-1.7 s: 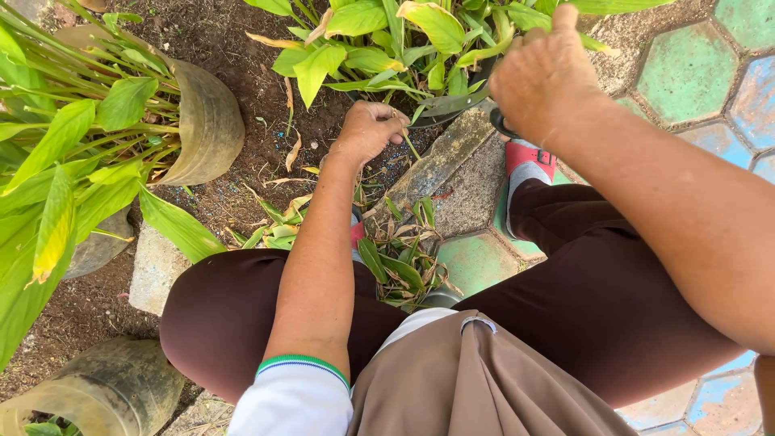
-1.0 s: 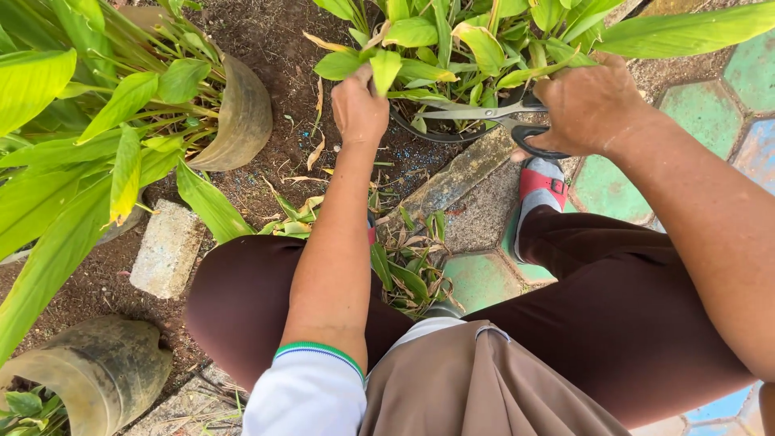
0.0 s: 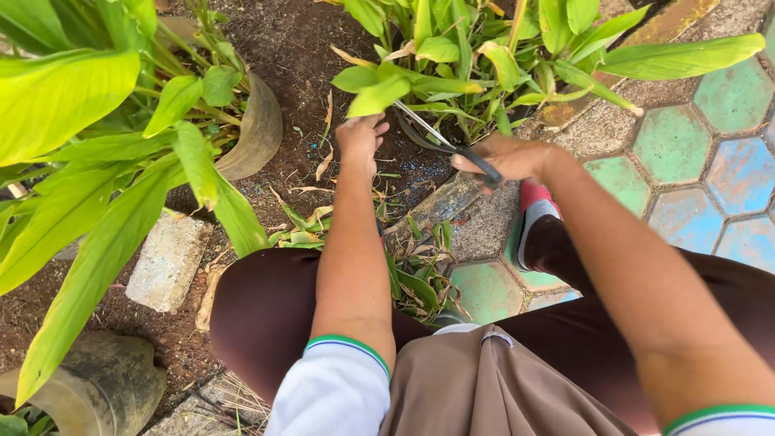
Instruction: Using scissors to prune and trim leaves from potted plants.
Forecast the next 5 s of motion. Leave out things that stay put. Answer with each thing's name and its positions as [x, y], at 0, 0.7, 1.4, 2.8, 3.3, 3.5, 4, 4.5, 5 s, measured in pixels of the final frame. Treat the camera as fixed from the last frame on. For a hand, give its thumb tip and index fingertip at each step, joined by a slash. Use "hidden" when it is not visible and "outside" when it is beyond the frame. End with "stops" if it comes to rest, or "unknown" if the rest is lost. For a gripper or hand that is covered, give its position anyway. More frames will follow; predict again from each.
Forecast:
black-handled scissors: [448, 145] [416, 156] [387, 151] [461, 174] [452, 160] [449, 161] [537, 135] [626, 109] [595, 95]
yellow-edged green leaf: [501, 64] [501, 64] [501, 64] [501, 64] [501, 64] [501, 64] [501, 64] [546, 75] [510, 41]
left hand: [375, 110]/[379, 108] [367, 122]/[371, 119] [353, 85]/[357, 86] [430, 98]/[433, 72] [431, 89]/[427, 76] [431, 94]/[429, 81] [409, 167]/[395, 156] [533, 82]/[533, 66] [550, 76]/[547, 78]
right hand: [454, 171]/[486, 184] [416, 168]/[433, 188] [405, 149]/[391, 185] [441, 205]/[465, 207] [429, 197]/[471, 188] [433, 193]/[469, 189] [544, 194]/[572, 173] [637, 146]/[674, 105] [614, 127]/[632, 97]

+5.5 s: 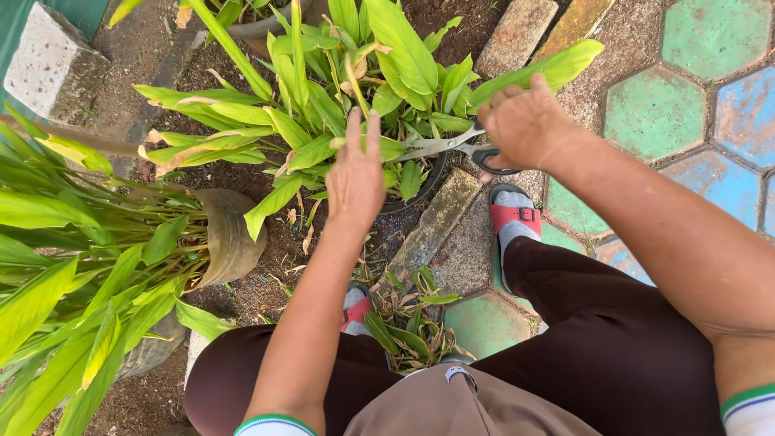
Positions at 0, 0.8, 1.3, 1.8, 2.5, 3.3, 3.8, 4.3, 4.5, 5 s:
black-handled scissors: [458, 144] [466, 129] [439, 147] [456, 150] [424, 156] [430, 166] [459, 103] [442, 243] [398, 285] [346, 244]
yellow-edged green leaf: [385, 148] [449, 202] [465, 334] stops
narrow withered yellow leaf: [356, 85] [356, 85] [356, 85] [408, 105] hidden hidden hidden hidden hidden hidden
left hand: [376, 164]/[378, 128] [413, 201]/[413, 200] [370, 132]/[358, 120] [412, 145]/[406, 146] [351, 142]/[352, 147] [371, 168]/[365, 153] [340, 261]/[348, 252] [287, 211]/[283, 205] [277, 197]/[280, 192] [314, 187]/[307, 181]
right hand: [488, 174]/[503, 120] [497, 159]/[516, 127] [463, 181]/[491, 131] [474, 181]/[497, 143] [444, 196]/[476, 156] [458, 181]/[465, 150] [477, 149]/[516, 109] [438, 290]/[454, 269] [407, 305]/[410, 310] [362, 242]/[355, 282]

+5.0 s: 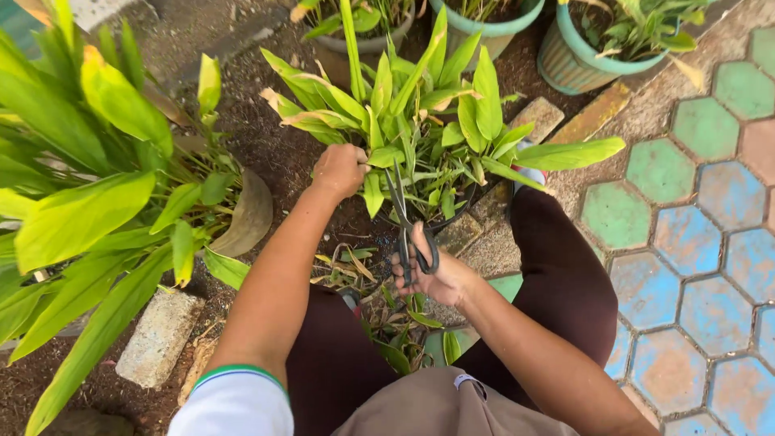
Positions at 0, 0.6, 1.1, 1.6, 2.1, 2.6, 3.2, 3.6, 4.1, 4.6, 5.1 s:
black-handled scissors: [404, 223] [397, 210] [403, 196] [382, 207] [374, 201] [381, 189] [387, 183] [373, 175] [383, 185] [390, 171] [378, 188]
left hand: [371, 174]/[364, 168] [316, 194]/[315, 191] [354, 170]/[360, 167] [334, 169]/[337, 167] [339, 171]/[341, 167] [291, 208]/[290, 205] [269, 87]/[255, 66] [316, 146]/[324, 134] [326, 151]/[324, 118] [325, 159]/[327, 141] [337, 157]/[342, 154]
right hand: [424, 221]/[397, 260] [407, 216]/[394, 250] [416, 199]/[391, 237] [392, 205]/[384, 245] [377, 201]/[377, 234] [396, 196]/[377, 231] [422, 183]/[390, 226] [391, 174]/[378, 214] [392, 190]/[390, 222] [402, 175]/[395, 210] [388, 191]/[387, 225]

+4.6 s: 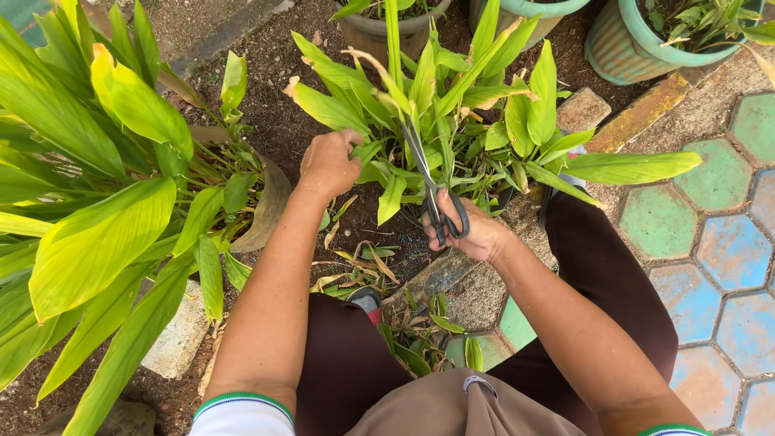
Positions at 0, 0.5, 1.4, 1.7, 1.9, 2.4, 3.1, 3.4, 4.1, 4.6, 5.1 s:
black-handled scissors: [430, 183] [414, 197] [485, 170] [458, 173] [451, 164] [454, 168] [497, 159] [504, 171] [519, 170] [480, 185] [484, 188]
left hand: [356, 162]/[359, 140] [370, 159]/[374, 155] [406, 130]/[401, 133] [418, 94]/[411, 92] [399, 107]/[399, 102] [414, 112]/[412, 109] [460, 124]/[462, 125] [459, 114]/[456, 107] [410, 157]/[408, 137] [386, 161]/[396, 142] [394, 173]/[401, 158]
right hand: [445, 191]/[430, 222] [425, 205]/[419, 236] [485, 211]/[522, 197] [452, 209]/[488, 200] [442, 202]/[483, 192] [443, 197]/[481, 193] [487, 198]/[531, 190] [498, 199]/[532, 188] [516, 198]/[552, 193] [475, 217]/[512, 209] [476, 212]/[516, 206]

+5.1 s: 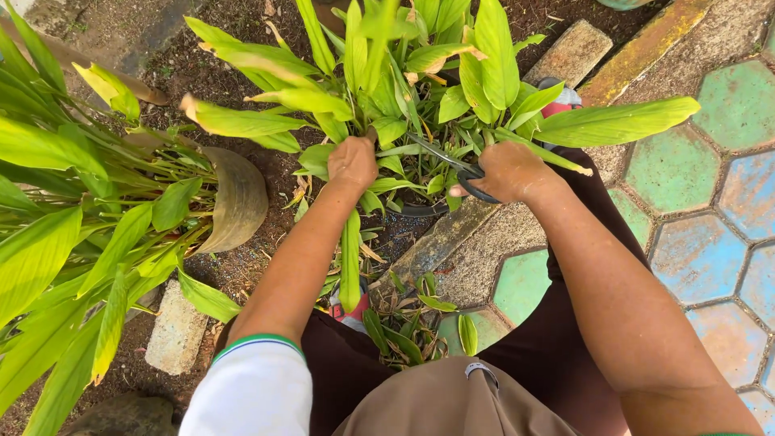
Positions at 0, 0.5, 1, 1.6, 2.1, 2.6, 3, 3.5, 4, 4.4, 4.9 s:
black-handled scissors: [460, 167] [461, 169] [460, 168] [462, 168] [459, 167] [459, 166] [476, 163] [474, 165] [474, 163] [476, 164] [479, 169]
left hand: [365, 157]/[373, 138] [367, 161]/[362, 141] [379, 156]/[378, 152] [381, 149]/[378, 145] [366, 120]/[362, 117] [407, 281]/[405, 278] [403, 160]/[406, 151] [408, 156]/[393, 168] [402, 159]/[405, 164] [407, 160]/[407, 166] [410, 159]/[403, 171]
right hand: [451, 197]/[500, 182] [452, 197]/[500, 181] [452, 197]/[500, 183] [456, 195]/[501, 186] [454, 198]/[500, 181] [455, 198]/[500, 175] [471, 190]/[515, 185] [473, 193]/[507, 181] [473, 190]/[516, 183] [473, 191]/[515, 184] [473, 196]/[508, 182]

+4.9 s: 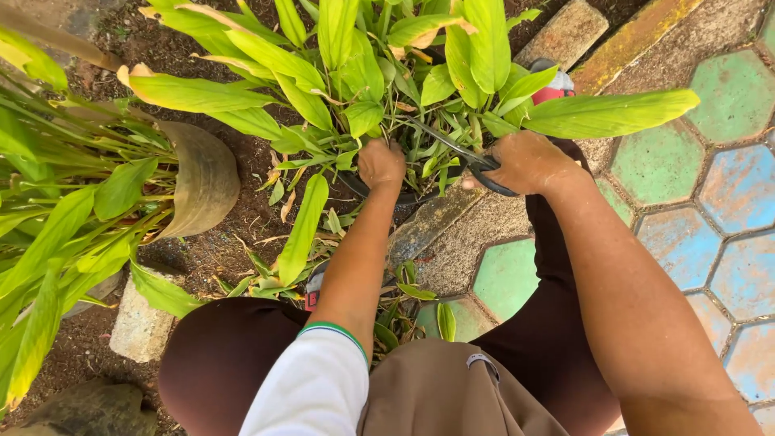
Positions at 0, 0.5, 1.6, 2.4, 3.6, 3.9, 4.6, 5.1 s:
left hand: [398, 145]/[390, 157] [378, 151]/[379, 156] [387, 128]/[383, 120] [407, 260]/[405, 259] [379, 120]/[373, 117] [377, 124]/[377, 121] [412, 238]/[413, 228] [371, 151]/[372, 142]
right hand: [463, 186]/[499, 171] [461, 182]/[508, 170] [470, 185]/[509, 170] [469, 187]/[510, 162] [468, 183]/[503, 166] [464, 184]/[507, 165] [467, 185]/[511, 157] [472, 186]/[513, 160]

